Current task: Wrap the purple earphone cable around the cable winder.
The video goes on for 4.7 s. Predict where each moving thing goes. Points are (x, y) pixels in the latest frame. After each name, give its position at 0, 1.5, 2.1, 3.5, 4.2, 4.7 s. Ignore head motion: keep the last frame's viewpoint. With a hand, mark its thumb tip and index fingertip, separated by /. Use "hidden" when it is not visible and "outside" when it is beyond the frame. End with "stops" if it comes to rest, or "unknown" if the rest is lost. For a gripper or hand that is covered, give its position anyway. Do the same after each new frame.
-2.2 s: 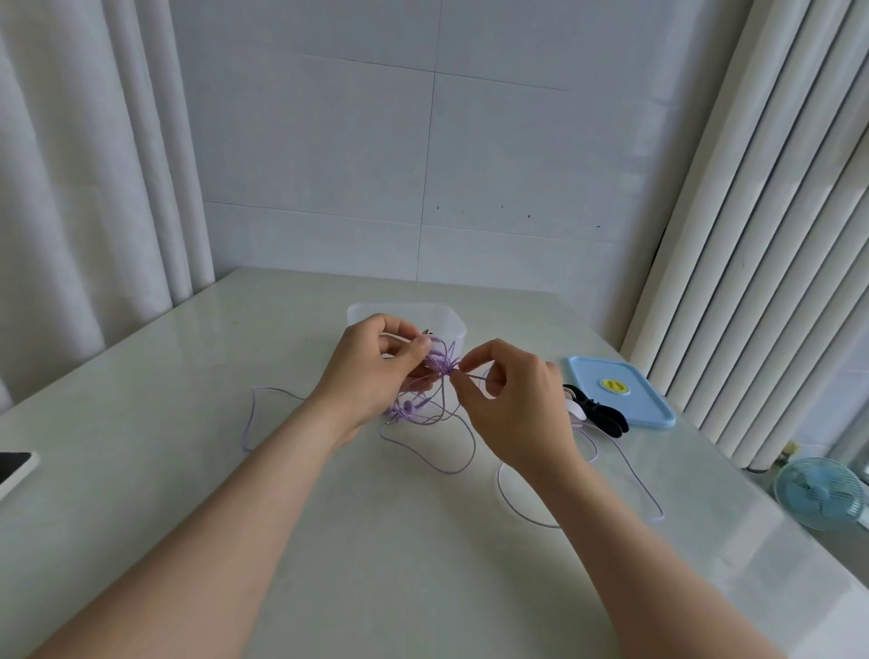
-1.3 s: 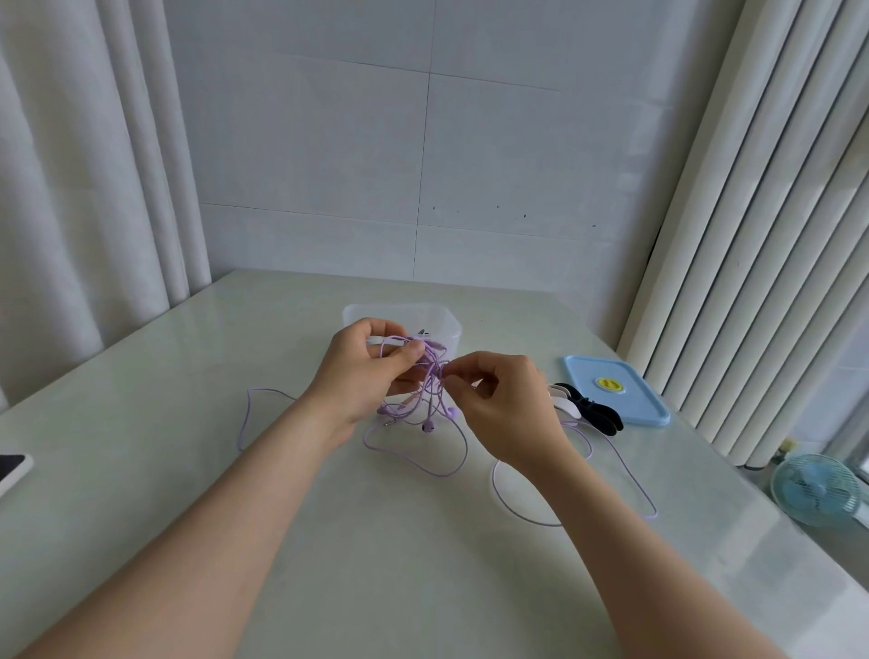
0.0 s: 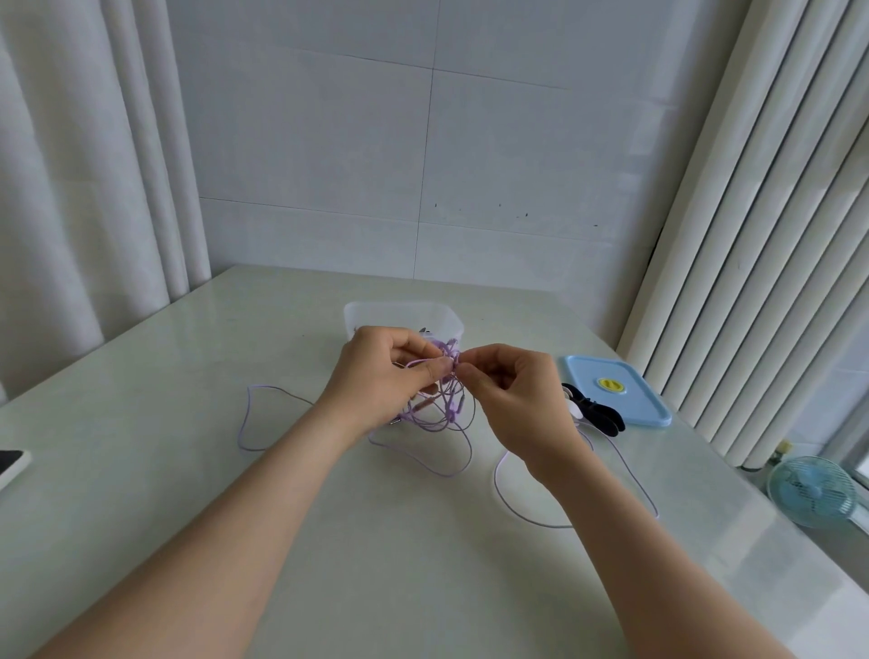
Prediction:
left hand: (448, 365)/(439, 363) (441, 367)/(443, 358) (445, 362)/(445, 369) (441, 353)/(440, 376) (421, 374)/(426, 383) (431, 361)/(422, 352)
right hand: (464, 369)/(457, 368) (457, 366)/(456, 376) (485, 369)/(458, 362) (466, 363)/(467, 370) (470, 368)/(471, 382) (480, 355)/(489, 379)

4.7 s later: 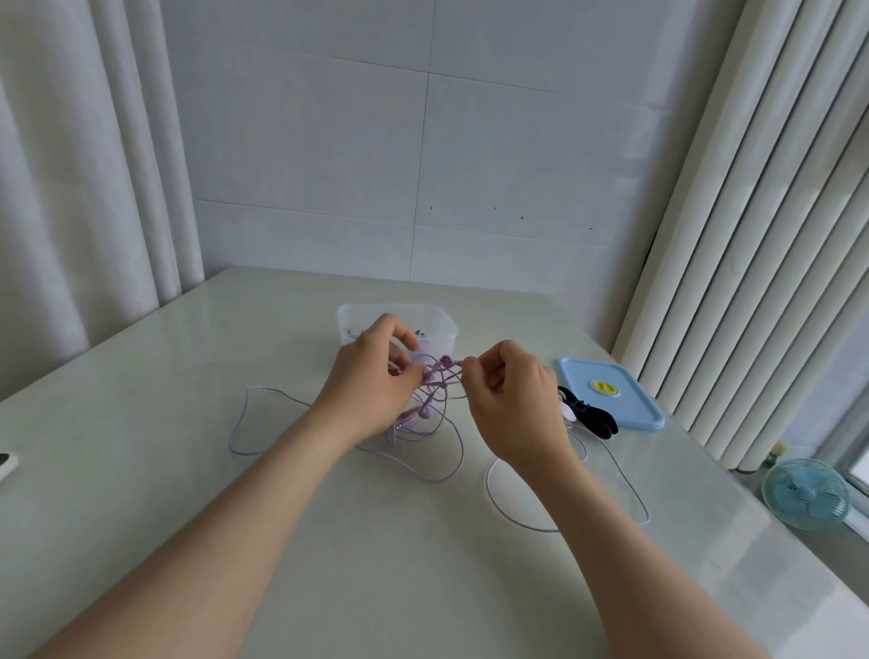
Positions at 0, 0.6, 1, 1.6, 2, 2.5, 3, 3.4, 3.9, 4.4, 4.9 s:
purple earphones with cable: (455, 378) (454, 381) (453, 373) (475, 382) (472, 394) (463, 396) (466, 403) (467, 406) (471, 402) (465, 405) (489, 410)
tangled bunch of purple earphones: (424, 401) (427, 405) (420, 406) (415, 414) (416, 421) (418, 423) (410, 424) (417, 420) (417, 416) (403, 422) (384, 432)
left hand: (424, 364)/(414, 355) (438, 359)/(431, 368) (414, 351)/(436, 348) (437, 367)/(448, 372) (440, 382)/(437, 382) (427, 385)/(418, 390) (423, 389)/(422, 400) (448, 382)/(450, 368) (442, 352)/(453, 371) (428, 361)/(430, 390) (377, 363)/(370, 392)
right hand: (473, 357)/(482, 381) (466, 356)/(477, 386) (473, 350)/(468, 387) (534, 318)/(512, 340) (495, 342)/(509, 338) (465, 383)/(466, 387) (482, 360)/(471, 367) (504, 351)/(492, 358) (505, 346)/(495, 351) (474, 349)/(463, 351) (553, 317)/(537, 327)

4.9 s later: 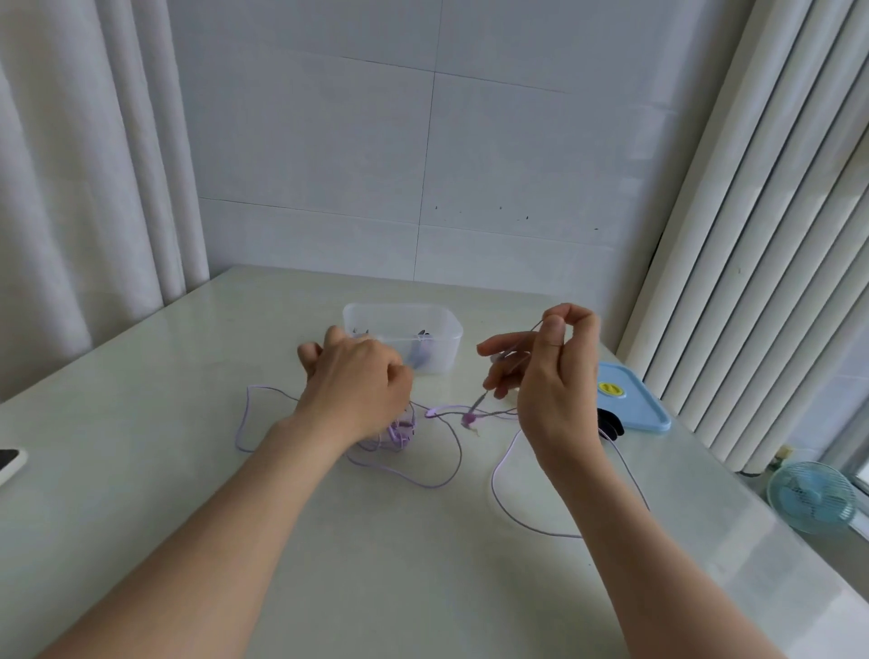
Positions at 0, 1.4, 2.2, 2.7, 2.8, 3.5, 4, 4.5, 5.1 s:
purple earphones with cable: (494, 410) (495, 438) (512, 466) (527, 484) (522, 483) (485, 472) (512, 481) stops
tangled bunch of purple earphones: (391, 432) (325, 403) stops
white cable winder: hidden (539, 395) (539, 395) (539, 395) (539, 395) (539, 395) (539, 395) (541, 396) (524, 359)
left hand: (382, 363)/(375, 391) (391, 409)/(412, 407) (455, 447)/(512, 413) (541, 497)/(531, 438) (527, 494)/(514, 453) (450, 436)/(478, 432) (466, 410)/(497, 421) (469, 419)/(494, 428) (490, 419)/(495, 416)
right hand: (559, 318)/(543, 328) (565, 405)/(547, 398) (595, 427)/(587, 416) (566, 431)/(570, 425) (556, 413)/(561, 421) (502, 439)/(518, 443) (564, 380)/(568, 381) (560, 399)/(555, 389) (527, 365)/(527, 358)

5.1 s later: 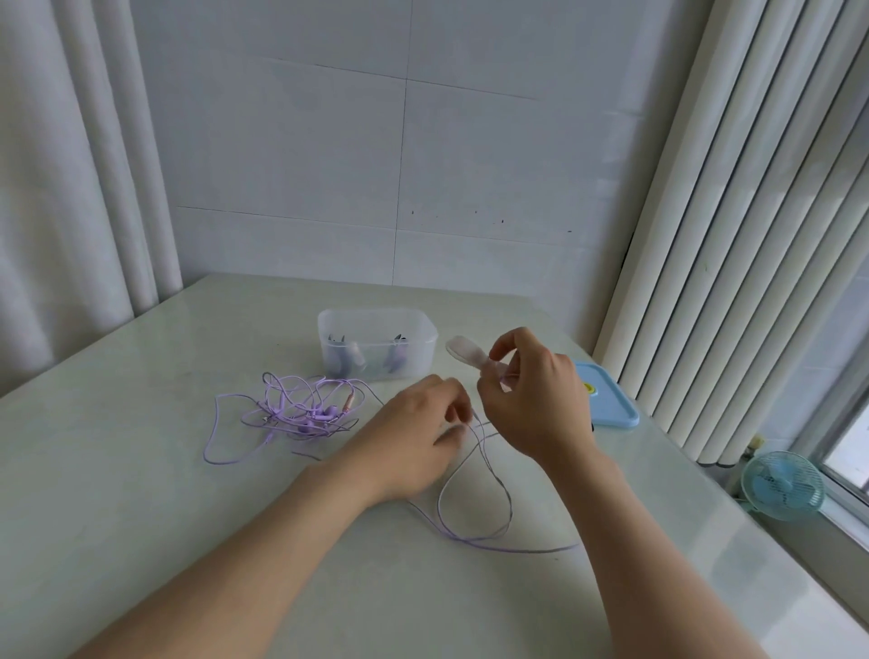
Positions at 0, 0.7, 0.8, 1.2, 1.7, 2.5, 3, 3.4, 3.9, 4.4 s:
purple earphones with cable: (482, 476) (461, 477) (461, 476) (463, 475) (470, 473) (481, 449) (493, 453) (483, 451) (430, 451) (468, 439)
white cable winder: (482, 361) (415, 369) (417, 371) (436, 374) (425, 364) (428, 400) (451, 395) (443, 382) (397, 360) (440, 396)
left hand: (462, 420)/(467, 417) (411, 361)/(435, 378) (414, 364)/(437, 373) (444, 375)/(460, 370) (422, 353)/(444, 361) (433, 380)/(439, 392) (465, 367)/(464, 403) (446, 358)/(459, 373) (403, 335)/(402, 352) (452, 378)/(455, 395)
right hand: (497, 367)/(497, 360) (462, 362)/(446, 355) (461, 356)/(449, 340) (445, 369)/(446, 362) (457, 359)/(463, 373) (484, 332)/(471, 340) (517, 347)/(494, 356) (505, 372)/(499, 392) (429, 431)/(421, 448) (486, 341)/(476, 357)

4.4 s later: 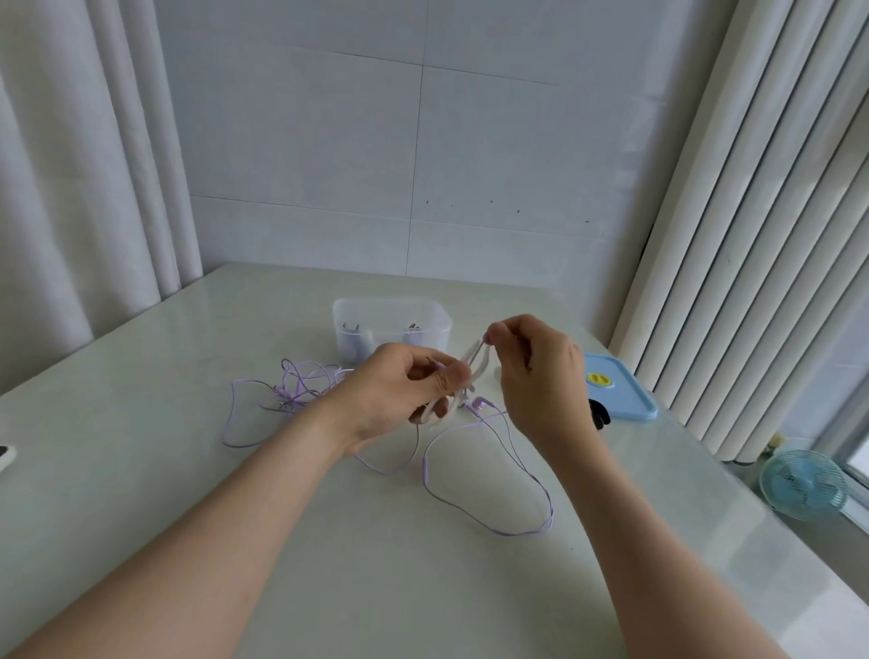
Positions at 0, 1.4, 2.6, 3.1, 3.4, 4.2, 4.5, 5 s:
purple earphones with cable: (483, 428) (440, 434) (428, 421) (481, 429) (481, 424) (442, 428) (480, 430) (480, 429)
white cable winder: (459, 380) (428, 349) (417, 347) (461, 377) (467, 369) (423, 338) (456, 365) (448, 345)
left hand: (468, 366)/(471, 384) (425, 328)/(427, 340) (422, 326)/(424, 341) (472, 366)/(467, 376) (467, 368)/(471, 364) (420, 328)/(423, 332) (452, 357)/(458, 356) (446, 344)/(447, 336)
right hand: (503, 329)/(492, 345) (436, 406)/(428, 428) (420, 381)/(420, 410) (492, 333)/(485, 347) (502, 328)/(496, 328) (440, 388)/(437, 405) (501, 322)/(488, 341) (475, 376)/(459, 402)

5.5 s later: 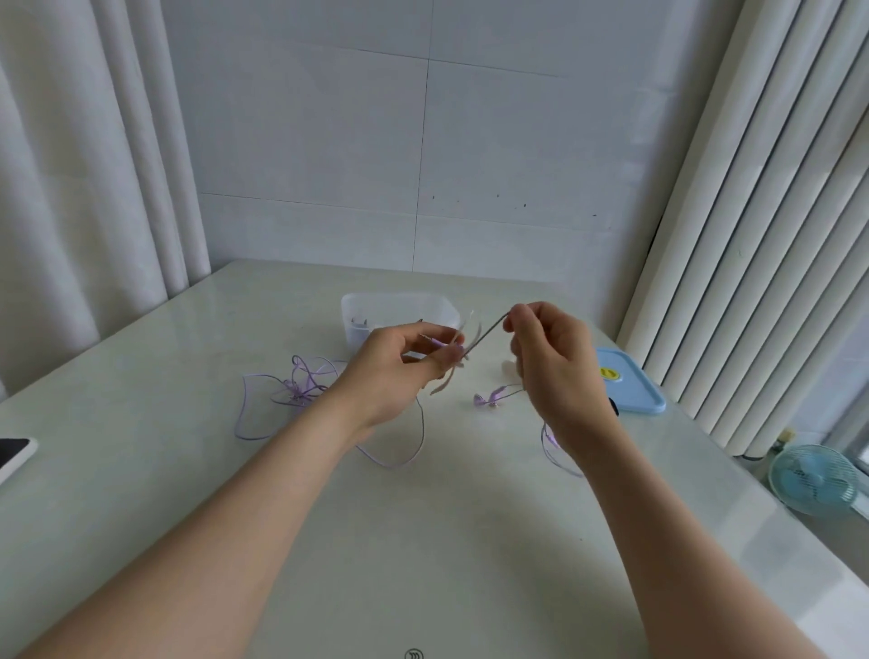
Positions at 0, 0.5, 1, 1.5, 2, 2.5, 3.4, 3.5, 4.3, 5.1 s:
purple earphones with cable: (489, 364) (491, 380) (492, 363) (432, 344) (492, 377) (430, 337) (471, 348) (462, 334) (413, 335) (377, 334)
white cable winder: (458, 352) (472, 384) (480, 359) (428, 332) (480, 376) (430, 331) (467, 352) (458, 338) (391, 312) (358, 297)
left hand: (459, 345)/(462, 340) (477, 378)/(481, 382) (476, 359)/(483, 354) (430, 322)/(422, 323) (480, 384)/(486, 370) (434, 326)/(428, 320) (464, 360)/(470, 344) (456, 340)/(460, 333) (392, 300)/(396, 301) (356, 284)/(355, 289)
right hand: (520, 313)/(506, 338) (519, 313)/(514, 326) (523, 329)/(515, 349) (450, 356)/(451, 391) (534, 321)/(525, 331) (439, 393)/(432, 407) (500, 336)/(492, 359) (486, 344)/(486, 376) (426, 410)/(429, 451) (513, 381)/(518, 402)

